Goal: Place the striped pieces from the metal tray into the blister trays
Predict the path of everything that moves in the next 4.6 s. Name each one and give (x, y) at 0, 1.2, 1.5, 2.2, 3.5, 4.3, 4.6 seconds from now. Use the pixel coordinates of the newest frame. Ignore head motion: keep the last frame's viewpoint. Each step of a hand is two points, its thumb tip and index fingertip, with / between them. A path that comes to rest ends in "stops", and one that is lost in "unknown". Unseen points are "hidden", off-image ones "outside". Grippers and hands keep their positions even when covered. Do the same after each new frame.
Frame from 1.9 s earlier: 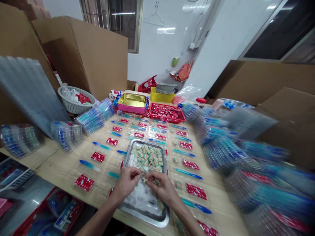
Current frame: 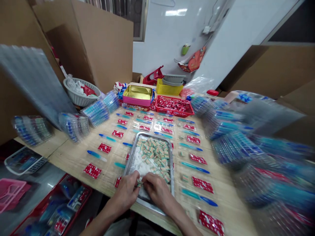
stack of green-striped beige pieces: (140, 183) (132, 134) (129, 136) hidden (130, 138) stops
right hand: (148, 184)/(142, 186) (132, 136)/(134, 134) (129, 136)/(130, 135) (129, 136)/(130, 137) (154, 163)/(150, 162) (151, 172)/(152, 173) (149, 175)/(150, 177)

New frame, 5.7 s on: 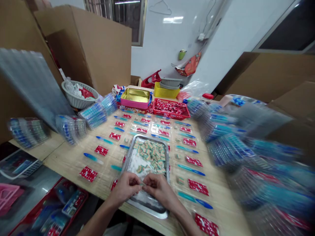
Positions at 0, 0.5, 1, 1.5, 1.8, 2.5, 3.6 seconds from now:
stack of green-striped beige pieces: (142, 184) (137, 181) (137, 172) (146, 187) (148, 196) stops
left hand: (142, 188)/(141, 186) (136, 182)/(136, 183) (134, 180)/(137, 180) (139, 191)/(143, 194) (141, 200)/(146, 203) (142, 200)/(145, 202) (141, 201)/(147, 196)
right hand: (145, 188)/(145, 188) (144, 168)/(141, 169) (146, 172)/(141, 170) (154, 190)/(146, 187) (156, 200)/(147, 194) (155, 203)/(150, 201) (155, 204)/(151, 201)

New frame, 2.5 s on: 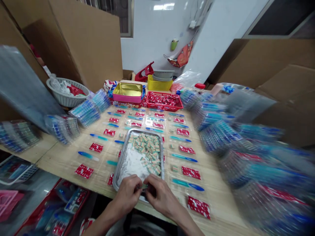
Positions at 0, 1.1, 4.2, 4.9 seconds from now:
stack of green-striped beige pieces: (145, 187) (143, 186) (113, 110) hidden
right hand: (150, 191)/(145, 190) (150, 193)/(146, 190) (112, 110)/(115, 110) (119, 115)/(118, 116)

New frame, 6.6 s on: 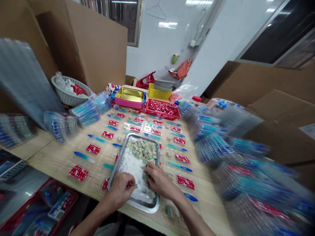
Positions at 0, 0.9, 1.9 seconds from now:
stack of green-striped beige pieces: (134, 186) (132, 186) (140, 194)
left hand: (132, 186)/(135, 188) (127, 190)/(133, 184) (134, 198)/(138, 197)
right hand: (151, 178)/(145, 177) (146, 196)/(143, 195) (147, 201)/(142, 197)

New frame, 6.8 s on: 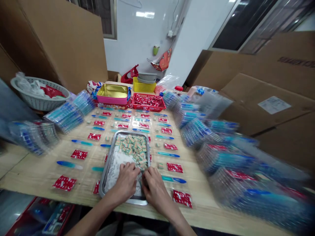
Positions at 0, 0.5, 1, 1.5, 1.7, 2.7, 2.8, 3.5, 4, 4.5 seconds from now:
stack of green-striped beige pieces: hidden (140, 182) (128, 183) (127, 184) (127, 186) (127, 184) (132, 176) (128, 186) (132, 178) (127, 187)
left hand: (134, 181)/(139, 177) (123, 182)/(126, 184) (123, 188)/(129, 186) (122, 188)/(125, 194) (121, 189)/(124, 194) (121, 191)/(123, 192) (122, 190)/(123, 191) (122, 189)/(128, 185) (124, 188)/(125, 186) (121, 192)/(125, 184)
right hand: (146, 181)/(142, 182) (144, 185)/(139, 183) (137, 188)/(128, 185) (135, 185)/(129, 185) (133, 182)/(129, 185) (132, 182)/(133, 183) (133, 179)/(135, 180) (133, 187)/(131, 190) (134, 180)/(132, 182) (130, 191)/(128, 188)

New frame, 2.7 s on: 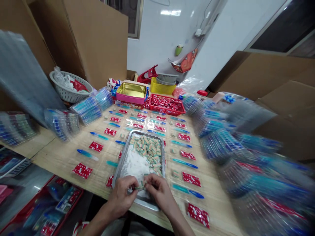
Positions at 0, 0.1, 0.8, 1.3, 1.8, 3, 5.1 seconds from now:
stack of green-striped beige pieces: (141, 185) (147, 178) (141, 187) (146, 180) (140, 188) (149, 180) hidden
left hand: (135, 191)/(137, 192) (136, 189)/(137, 190) (136, 188)/(141, 186) (138, 188)/(138, 186) (135, 192)/(139, 185) (134, 193)/(140, 193) unknown
right hand: (146, 184)/(147, 185) (148, 181)/(149, 182) (147, 189)/(144, 191) (149, 183)/(146, 184) (144, 193)/(142, 189) (151, 182)/(146, 180) unknown

